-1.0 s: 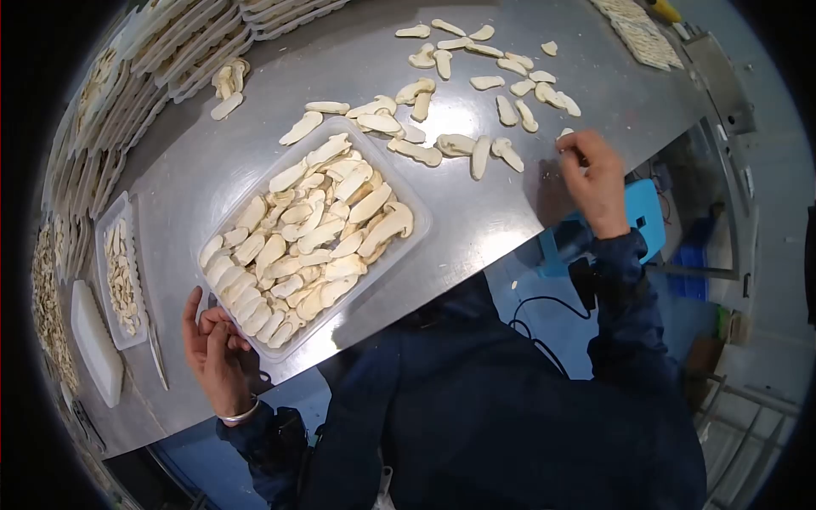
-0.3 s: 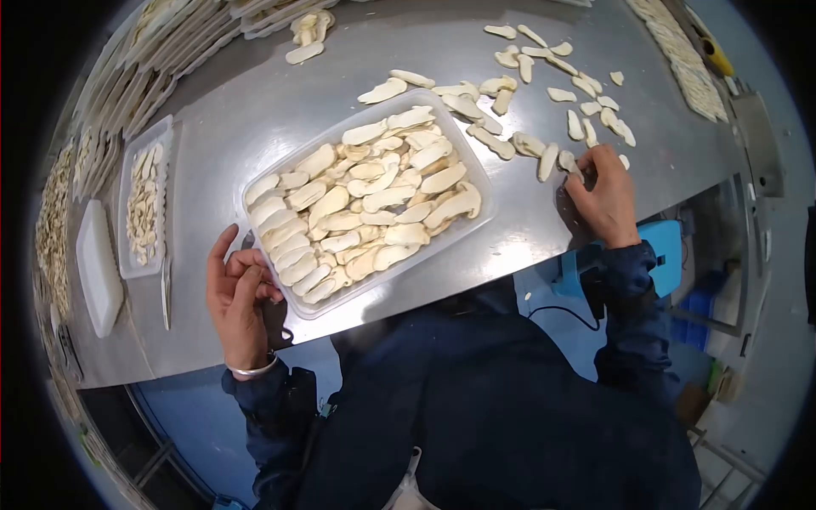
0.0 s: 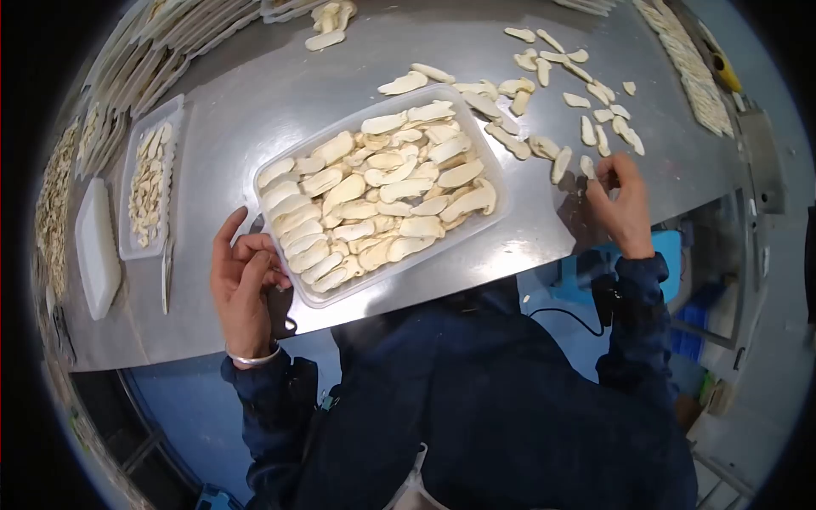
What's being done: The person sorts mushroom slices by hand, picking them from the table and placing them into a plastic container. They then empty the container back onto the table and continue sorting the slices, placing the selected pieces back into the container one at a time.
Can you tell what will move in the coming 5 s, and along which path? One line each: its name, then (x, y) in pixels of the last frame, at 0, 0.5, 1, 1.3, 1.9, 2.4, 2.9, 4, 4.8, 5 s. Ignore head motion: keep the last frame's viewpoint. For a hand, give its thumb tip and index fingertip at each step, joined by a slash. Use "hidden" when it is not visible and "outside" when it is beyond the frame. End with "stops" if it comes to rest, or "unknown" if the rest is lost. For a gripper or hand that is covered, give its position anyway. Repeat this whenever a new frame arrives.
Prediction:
short cream mushroom slice: (588, 168) (340, 264) (308, 282) (307, 281) (319, 284) stops
oblong cream mushroom slice: (588, 131) (588, 131) (588, 131) (588, 131) (588, 131) (588, 131) (588, 134) (328, 305) (311, 301) (307, 300)
left hand: (263, 250)/(247, 209) (264, 250)/(247, 211) (264, 254)/(247, 211) (266, 253)/(247, 211) (259, 253)/(244, 214) (246, 263)/(230, 226) (245, 262)/(229, 226) (255, 269)/(237, 233) (252, 268)/(231, 231) (245, 268)/(227, 231)
right hand: (591, 183)/(603, 175) (366, 264)/(355, 244) (326, 270)/(318, 260) (329, 269)/(317, 258) (656, 113)/(660, 109) (624, 137)/(622, 132) (601, 139)/(594, 123) (357, 307)/(329, 294) (569, 114)/(564, 96) (621, 161)/(624, 155)

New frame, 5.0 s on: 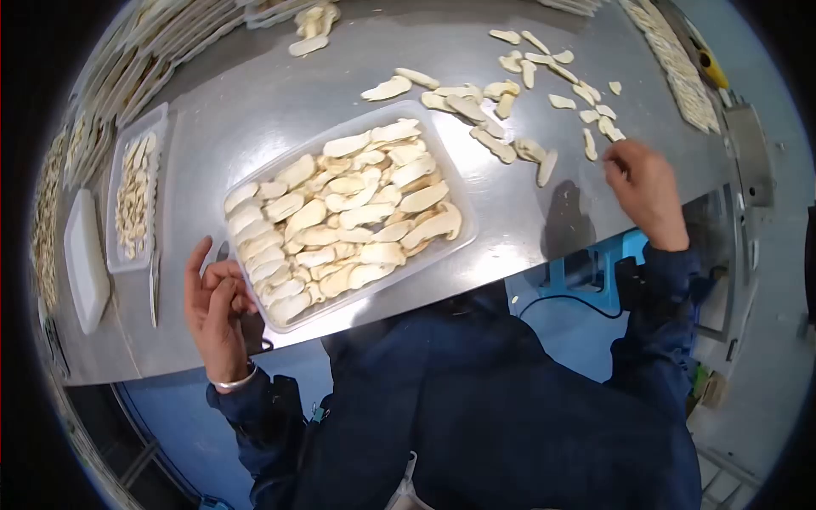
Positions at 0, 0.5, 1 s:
long cream mushroom slice: (547, 168) (554, 158) (556, 151)
right hand: (608, 163)/(611, 156) (556, 171)/(571, 167) (563, 162)/(568, 150)

